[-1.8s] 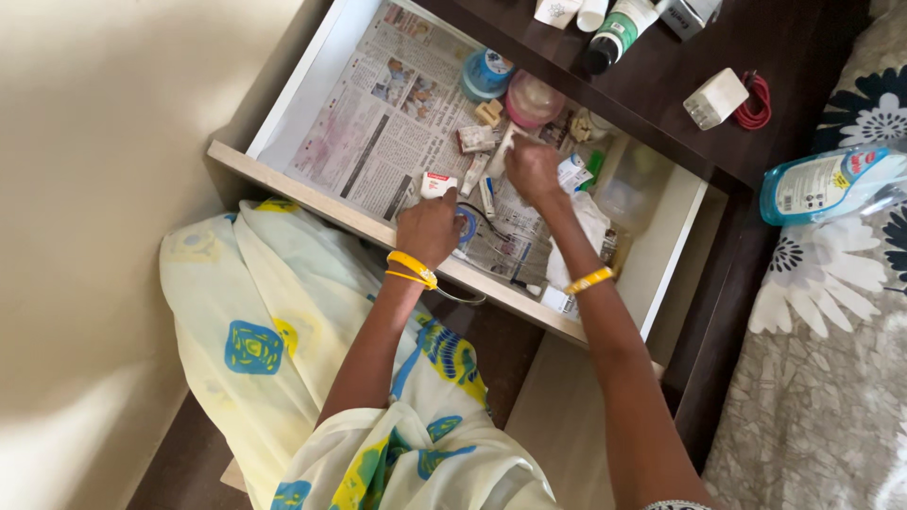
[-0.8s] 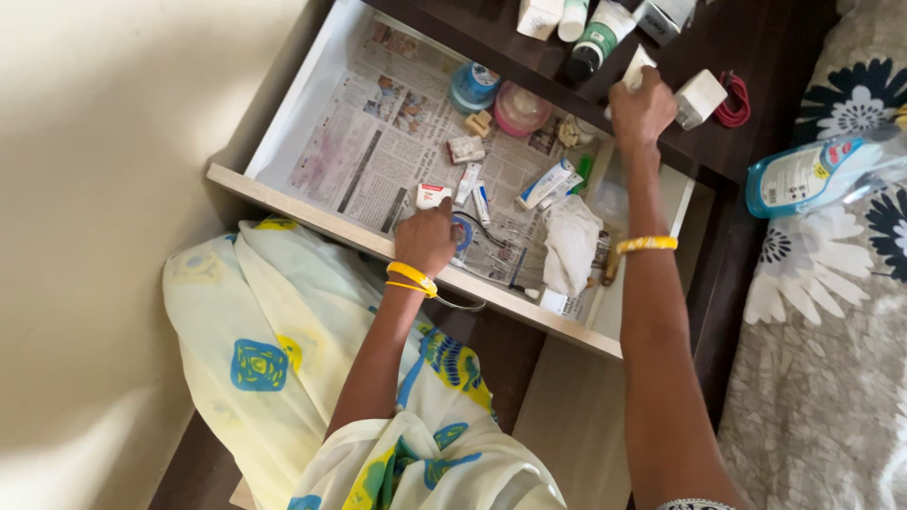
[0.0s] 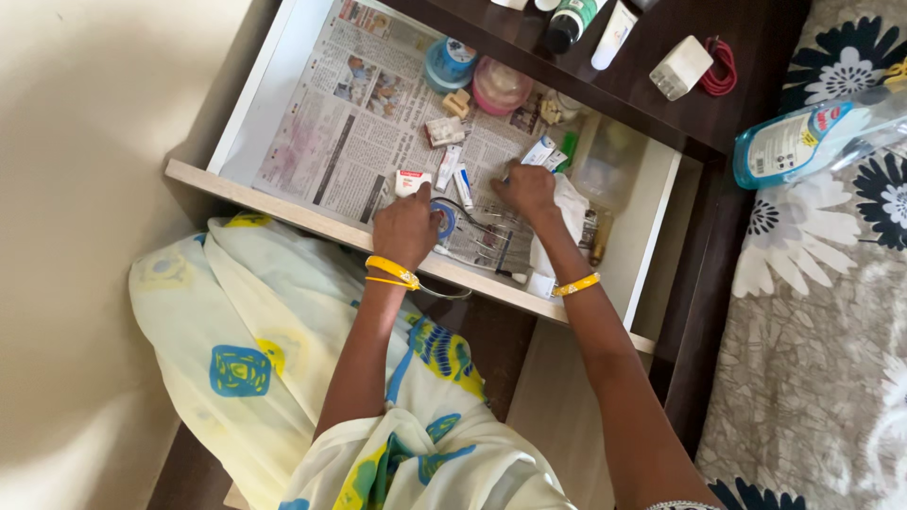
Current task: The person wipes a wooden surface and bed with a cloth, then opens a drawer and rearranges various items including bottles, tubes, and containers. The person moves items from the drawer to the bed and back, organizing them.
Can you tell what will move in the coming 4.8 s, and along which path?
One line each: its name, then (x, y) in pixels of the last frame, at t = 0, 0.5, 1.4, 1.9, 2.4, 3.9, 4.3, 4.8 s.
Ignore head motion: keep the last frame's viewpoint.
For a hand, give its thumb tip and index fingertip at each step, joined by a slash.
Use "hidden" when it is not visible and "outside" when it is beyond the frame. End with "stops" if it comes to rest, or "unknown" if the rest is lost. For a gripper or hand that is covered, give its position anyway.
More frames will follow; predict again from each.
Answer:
white and blue ointment box: (536, 156) (541, 135) (640, 48) stops
small green tube and white tube bunch: (567, 150) (567, 150) (567, 150) (567, 150) (567, 150) (531, 161) (578, 126) (607, 34)
white plastic bag: (567, 220) (567, 220) (567, 220) (567, 220) (567, 220) (567, 220) (573, 217) (563, 168)
right hand: (494, 183)/(515, 174) (525, 170)/(526, 148) (548, 147)/(556, 143) (526, 187)/(545, 176) (533, 180)/(536, 168) (528, 179)/(534, 169) (566, 143)/(573, 135) (635, 5)/outside

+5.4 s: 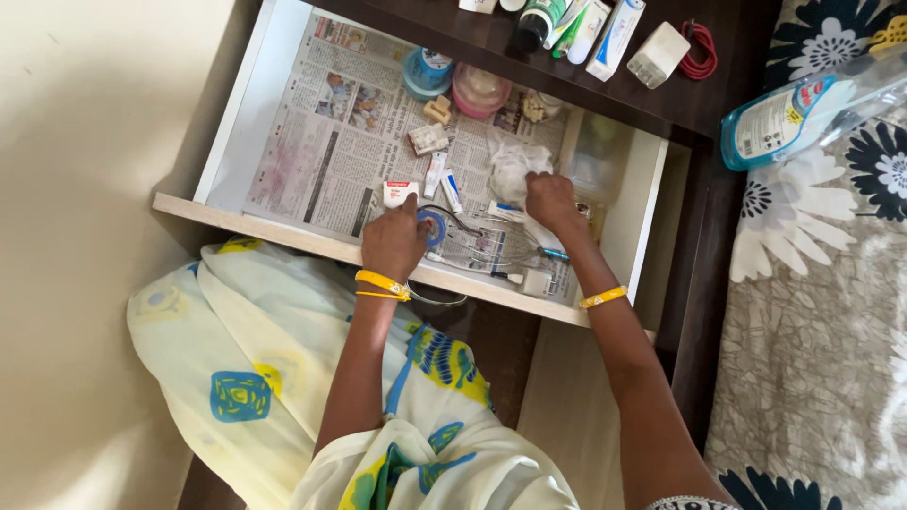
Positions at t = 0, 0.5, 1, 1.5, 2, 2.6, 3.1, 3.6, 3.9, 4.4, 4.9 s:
white plastic bag: (522, 177) (675, 39) (675, 12) outside stops
small white and blue tube: (506, 211) (506, 211) (506, 211) (491, 181) (443, 181) (516, 97) (595, 12) stops
small white and blue tube: (451, 191) (451, 191) (451, 191) (451, 191) (435, 187) (502, 115) outside stops
small white printed tube: (434, 173) (434, 173) (434, 173) (434, 173) (434, 173) (434, 173) (434, 173) (426, 169) (422, 167) (447, 131) (481, 81)
white Colgate floss case: (400, 194) (400, 194) (400, 194) (400, 194) (400, 194) (400, 194) (400, 194) (400, 194) (400, 194) (385, 188) (454, 80)
left hand: (428, 222)/(410, 203) (427, 223)/(410, 203) (426, 225)/(411, 203) (427, 223)/(411, 202) (423, 223)/(408, 206) (424, 224)/(409, 209) (422, 221)/(408, 208) (391, 203)/(329, 161) (372, 199)/(313, 163) (370, 199)/(319, 162) (393, 204)/(356, 165)
right hand: (527, 192)/(531, 181) (687, 77)/(720, 35) (524, 204)/(523, 192) (492, 198)/(500, 193) (441, 199)/(456, 192) (503, 116)/(516, 97) (531, 44)/(532, 62) (424, 179)/(428, 157) (425, 181)/(420, 158) (386, 204)/(392, 189) (452, 101)/(460, 86)

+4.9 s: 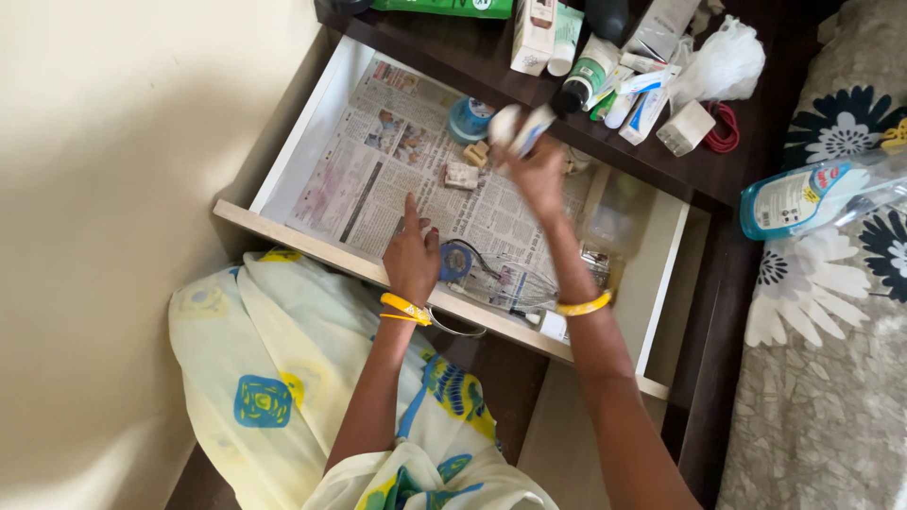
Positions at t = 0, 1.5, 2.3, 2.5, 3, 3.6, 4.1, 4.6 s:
white Colgate floss case: (505, 126) (621, 51) stops
worn white plug adapter: (461, 176) (461, 176) (471, 85) (476, 75) (490, 50) stops
small beige clip: (476, 153) (476, 153) (476, 153) (476, 153) (473, 142) (468, 127) (580, 12) hidden
left hand: (434, 230)/(405, 191) (423, 226)/(390, 188) (429, 227)/(402, 189) (429, 227)/(401, 188) (430, 229)/(403, 192) (431, 231)/(407, 193) (429, 228)/(401, 192) (416, 223)/(383, 186)
right hand: (501, 145)/(509, 133) (475, 170)/(474, 159) (490, 99)/(483, 63) (494, 66)/(476, 25) (474, 151)/(472, 146) (470, 132)/(474, 121) (531, 89)/(533, 92) (451, 190)/(451, 186)

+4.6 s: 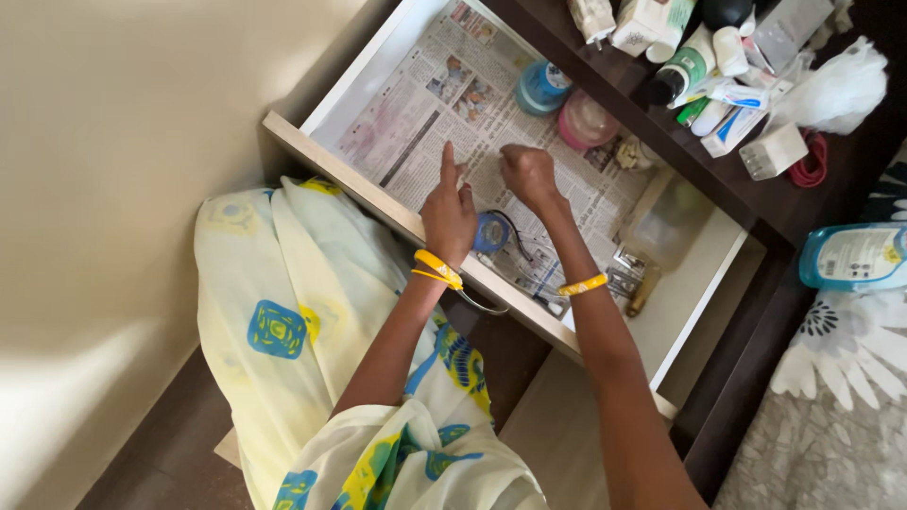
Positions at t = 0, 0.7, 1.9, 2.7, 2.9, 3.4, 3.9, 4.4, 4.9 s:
bunch of metal keys: hidden hidden (736, 182) (752, 157) stops
wire head massager with blue handle: (571, 276) (571, 276) (571, 276) (571, 276) (571, 276) (552, 268) (639, 172) (506, 131) (511, 123)
left hand: (467, 187)/(444, 140) (453, 186)/(429, 137) (494, 227)/(489, 191) (496, 225)/(491, 192) (493, 225)/(490, 190) (491, 224)/(491, 189) (512, 226)/(504, 187) (485, 193)/(481, 193) (479, 187)/(487, 187)
right hand: (505, 161)/(506, 157) (456, 225)/(453, 196) (738, 191)/(746, 195) (634, 212)/(638, 215) (544, 270)/(561, 234) (548, 289)/(557, 259) (623, 187)/(617, 180) (504, 198)/(496, 191) (469, 203)/(468, 206)

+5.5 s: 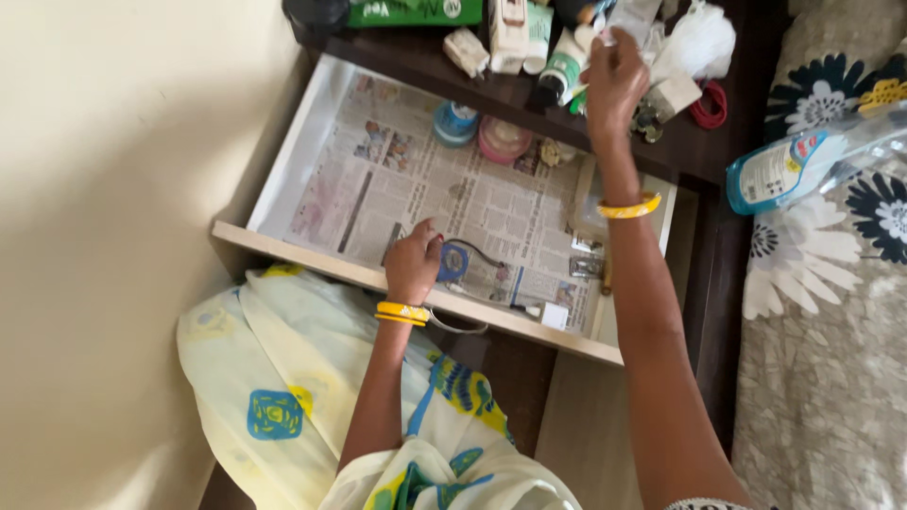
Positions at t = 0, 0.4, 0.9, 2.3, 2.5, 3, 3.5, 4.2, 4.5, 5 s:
blue tape measure: (452, 261) (452, 261) (446, 269) hidden hidden hidden hidden (425, 55) stops
white charger with short cable: (554, 316) (554, 316) (554, 316) (554, 316) (554, 316) (554, 316) (547, 316) (543, 245) (617, 147) hidden
left hand: (439, 239)/(432, 222) (437, 239)/(423, 212) (436, 241)/(424, 212) (450, 254)/(440, 227) stops
right hand: (594, 52)/(597, 47) (525, 215)/(524, 210) (446, 284)/(433, 246) (560, 226)/(569, 220) (600, 268)/(606, 263) (591, 270)/(588, 262) (548, 333)/(562, 314) (534, 260)/(552, 249) (608, 145)/(618, 149) (644, 83)/(650, 86)

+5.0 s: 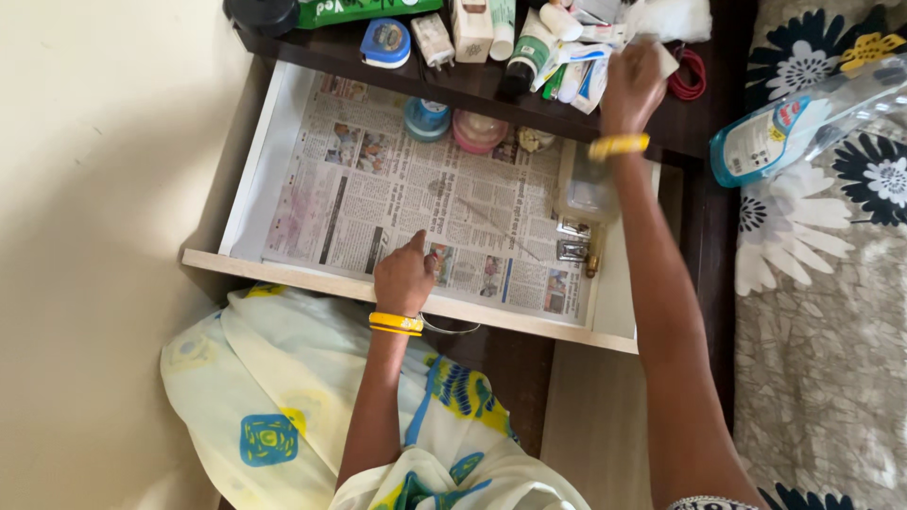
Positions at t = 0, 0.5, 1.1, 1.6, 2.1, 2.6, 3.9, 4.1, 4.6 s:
translucent plastic box: (587, 181) (587, 181) (592, 176) (594, 186) (559, 199) (528, 211) (507, 191) (526, 184) (687, 72)
left hand: (433, 257)/(421, 231) (438, 254)/(426, 228) (433, 256)/(422, 231) (434, 256)/(422, 231) (434, 255)/(421, 232) (436, 256)/(422, 234) (486, 225)/(462, 206) (488, 219)/(465, 193) (520, 267)/(502, 223)
right hand: (618, 56)/(625, 59) (592, 205)/(599, 201) (554, 191)/(597, 165) (558, 206)/(565, 181) (530, 230)/(533, 217) (543, 204)/(566, 203) (533, 207)/(531, 188) (542, 214)/(544, 196) (702, 149)/(698, 148)

